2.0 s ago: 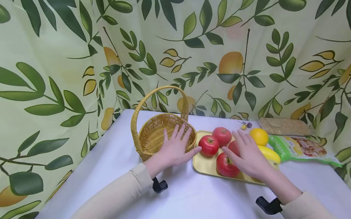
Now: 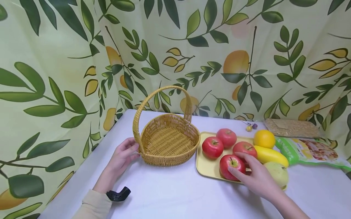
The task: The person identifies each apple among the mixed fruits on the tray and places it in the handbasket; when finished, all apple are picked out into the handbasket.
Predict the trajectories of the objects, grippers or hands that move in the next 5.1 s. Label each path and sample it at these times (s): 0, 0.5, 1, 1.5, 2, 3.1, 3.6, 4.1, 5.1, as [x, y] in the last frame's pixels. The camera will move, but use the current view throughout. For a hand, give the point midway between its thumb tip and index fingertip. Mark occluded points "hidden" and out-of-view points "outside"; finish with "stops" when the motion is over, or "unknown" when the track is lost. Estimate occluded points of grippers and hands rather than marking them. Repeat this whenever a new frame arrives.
red apple: [232, 167] [229, 167] [226, 166] [224, 161] [208, 146] [184, 130] [179, 126] [173, 124] [170, 129]
left hand: [138, 145] [143, 146] [144, 147] stops
right hand: [233, 161] [230, 163] [228, 164] [225, 159] [210, 144] [186, 128] [180, 123] [173, 122] [170, 127]

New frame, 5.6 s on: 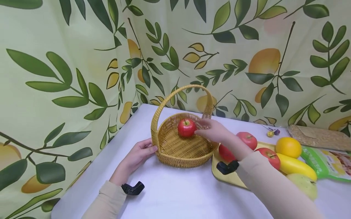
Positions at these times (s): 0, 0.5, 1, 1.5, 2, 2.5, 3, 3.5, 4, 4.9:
red apple: [226, 153] [226, 153] [226, 153] [226, 153] [229, 150] [230, 153] [229, 154] [230, 155] [233, 146] [216, 133]
right hand: [198, 126] [223, 136] [235, 143] [234, 146] [227, 146] [228, 150] [229, 151] [229, 150] [234, 142] [219, 128]

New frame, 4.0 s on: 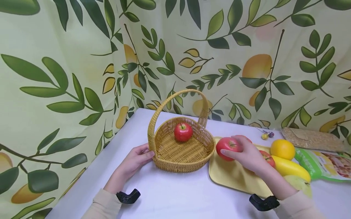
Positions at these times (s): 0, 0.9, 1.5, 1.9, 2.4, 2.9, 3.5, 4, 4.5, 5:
red apple: [228, 148] [212, 136] [199, 133] [194, 130] [186, 130] [180, 131] [176, 134] [173, 137] [171, 138] [169, 141]
right hand: [230, 145] [214, 131] [200, 128] [194, 125] [187, 126] [180, 127] [176, 129] [172, 134] [169, 135] [167, 138]

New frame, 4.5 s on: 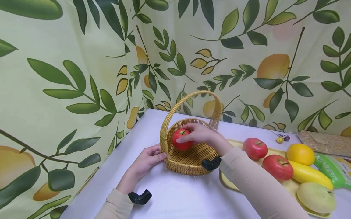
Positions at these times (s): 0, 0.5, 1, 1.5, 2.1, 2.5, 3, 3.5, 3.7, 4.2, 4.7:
red apple: [183, 140] [181, 142] [179, 145] stops
right hand: [180, 137] [178, 140] [176, 142] [176, 143] [183, 142] [189, 143] [195, 142] [205, 147] [211, 149] [232, 151] [257, 157]

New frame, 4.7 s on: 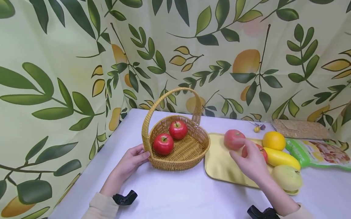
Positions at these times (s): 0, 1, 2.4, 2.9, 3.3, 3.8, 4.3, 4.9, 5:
red apple: [258, 153] [249, 156] [245, 158] [243, 159] [238, 158] [232, 155] [228, 148] [221, 141] [220, 140]
right hand: [236, 148] [250, 149] [249, 153] [245, 156] [239, 154] [235, 150] [231, 143] [224, 137] [222, 137]

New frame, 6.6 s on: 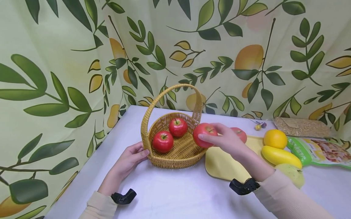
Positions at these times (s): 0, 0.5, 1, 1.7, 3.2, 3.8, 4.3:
red apple: [205, 135] [200, 135] [196, 135] [194, 140] [182, 147] [179, 149] [178, 151]
right hand: [207, 131] [200, 132] [195, 132] [192, 138] [180, 146] [178, 148] [176, 149]

